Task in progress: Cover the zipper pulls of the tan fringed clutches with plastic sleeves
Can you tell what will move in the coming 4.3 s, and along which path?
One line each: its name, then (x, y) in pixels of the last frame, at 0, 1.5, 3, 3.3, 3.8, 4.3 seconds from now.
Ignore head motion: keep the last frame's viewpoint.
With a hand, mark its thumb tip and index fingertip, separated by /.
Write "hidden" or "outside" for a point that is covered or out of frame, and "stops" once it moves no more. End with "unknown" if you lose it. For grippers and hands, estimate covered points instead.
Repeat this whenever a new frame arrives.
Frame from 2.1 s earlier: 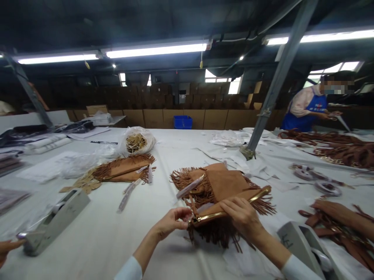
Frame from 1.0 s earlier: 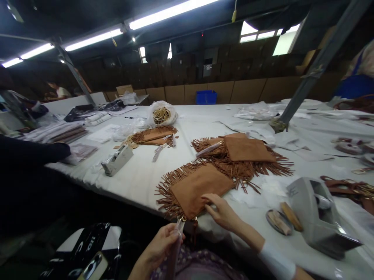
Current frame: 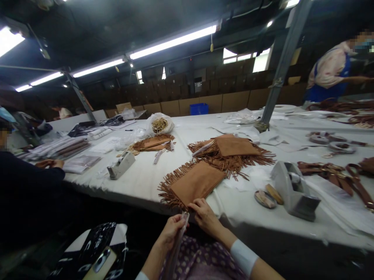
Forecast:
clear plastic sleeve on wrist strap: (177, 244) (173, 245) (178, 226) (179, 223) (182, 220) (182, 225)
left hand: (188, 219)/(188, 219) (185, 210)/(184, 212) (181, 212)/(184, 224) (182, 214)/(183, 222) (181, 218)/(182, 215) (179, 239)/(181, 223)
right hand: (198, 214)/(187, 208) (183, 215)/(183, 223) (180, 210)/(181, 220) (181, 212)/(184, 222) (181, 213)/(183, 222) (182, 212)/(184, 216)

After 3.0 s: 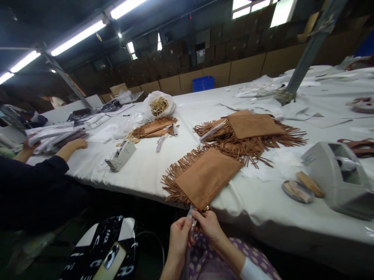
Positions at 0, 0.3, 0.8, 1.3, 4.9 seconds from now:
clear plastic sleeve on wrist strap: (189, 229) (191, 224) (194, 222) (194, 228) hidden
left hand: (193, 215)/(196, 226) (194, 216)/(196, 222) (193, 220)/(193, 214) (191, 243)/(192, 223) unknown
right hand: (191, 210)/(193, 220) (192, 211)/(197, 223) (193, 212)/(195, 223) (193, 214)/(197, 219) outside

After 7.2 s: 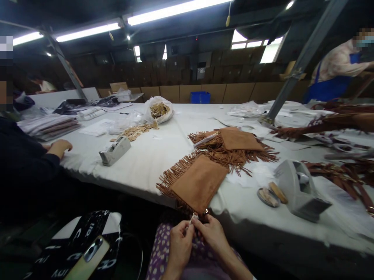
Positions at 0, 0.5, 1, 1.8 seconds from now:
left hand: (193, 221)/(197, 231) (191, 226)/(193, 214) (197, 216)/(195, 227) (193, 216)/(195, 226)
right hand: (192, 217)/(194, 221) (192, 214)/(195, 228) (195, 215)/(195, 226) (202, 225)/(200, 220)

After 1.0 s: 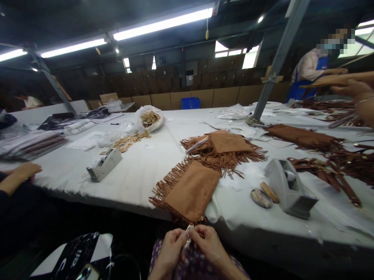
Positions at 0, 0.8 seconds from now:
right hand: (188, 227)/(190, 239) (196, 237)/(195, 231)

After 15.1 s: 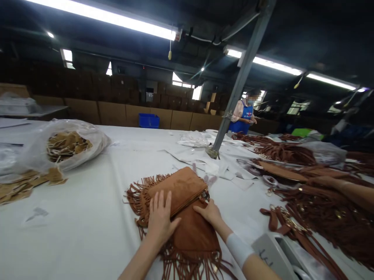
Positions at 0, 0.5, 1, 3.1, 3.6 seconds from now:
tan fringed clutch: (175, 191) (169, 180) (103, 220) (126, 204) hidden
tan fringed clutch: (194, 232) (186, 227) (177, 237) (157, 232) (165, 220)
left hand: (174, 214)/(170, 193) (153, 179)/(156, 176) (86, 241)/(91, 226) (124, 219)/(125, 209) unknown
right hand: (195, 207)/(199, 201) (192, 204)/(188, 201) (192, 209)/(193, 204) (176, 217)/(177, 211) (177, 220)/(179, 218)

